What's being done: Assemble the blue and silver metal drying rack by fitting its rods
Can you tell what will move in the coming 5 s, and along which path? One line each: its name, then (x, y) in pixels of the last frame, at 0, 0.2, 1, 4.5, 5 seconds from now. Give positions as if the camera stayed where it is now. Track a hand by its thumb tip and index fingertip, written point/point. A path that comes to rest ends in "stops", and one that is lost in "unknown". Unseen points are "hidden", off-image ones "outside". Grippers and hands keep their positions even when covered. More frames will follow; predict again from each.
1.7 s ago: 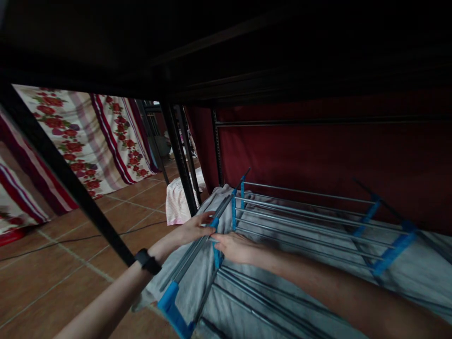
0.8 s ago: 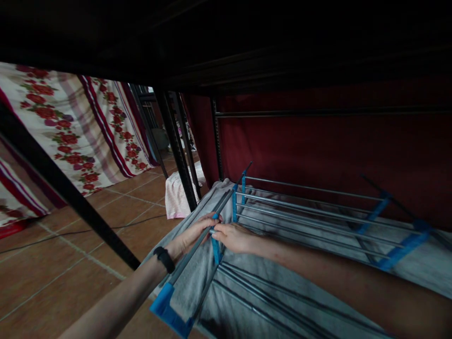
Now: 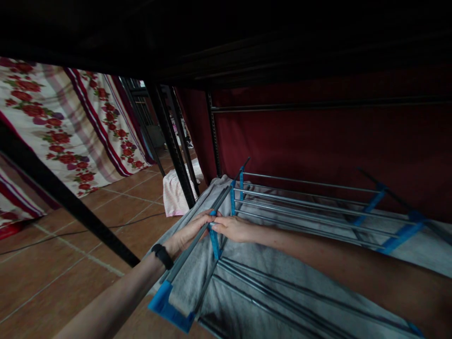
silver metal rod: (314, 247) (315, 245) (318, 252) (320, 256) (320, 256)
right hand: (212, 228)/(211, 229) (214, 226)/(212, 228) (216, 228)/(217, 230) (260, 270)/(252, 255) outside/(334, 320)

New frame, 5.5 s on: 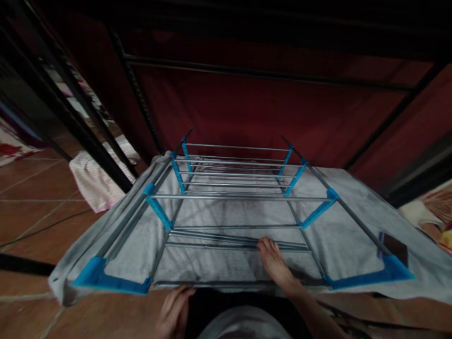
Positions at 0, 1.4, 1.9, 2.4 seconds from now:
silver metal rod: (240, 239) (240, 231) (242, 230) (242, 222)
right hand: (262, 252)/(256, 251) (259, 238)/(254, 235) (263, 239)/(259, 235) (264, 233)/(260, 228)

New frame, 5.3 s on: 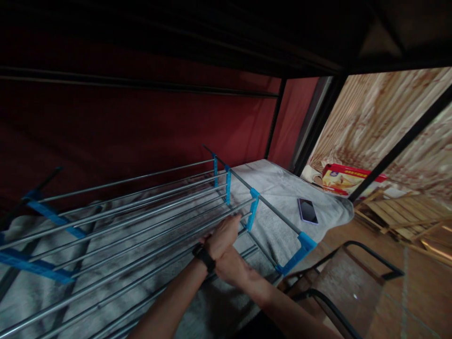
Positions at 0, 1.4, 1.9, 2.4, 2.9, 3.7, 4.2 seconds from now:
silver metal rod: (166, 264) (173, 261) (174, 261) (173, 263) (174, 263) (173, 262) (174, 258)

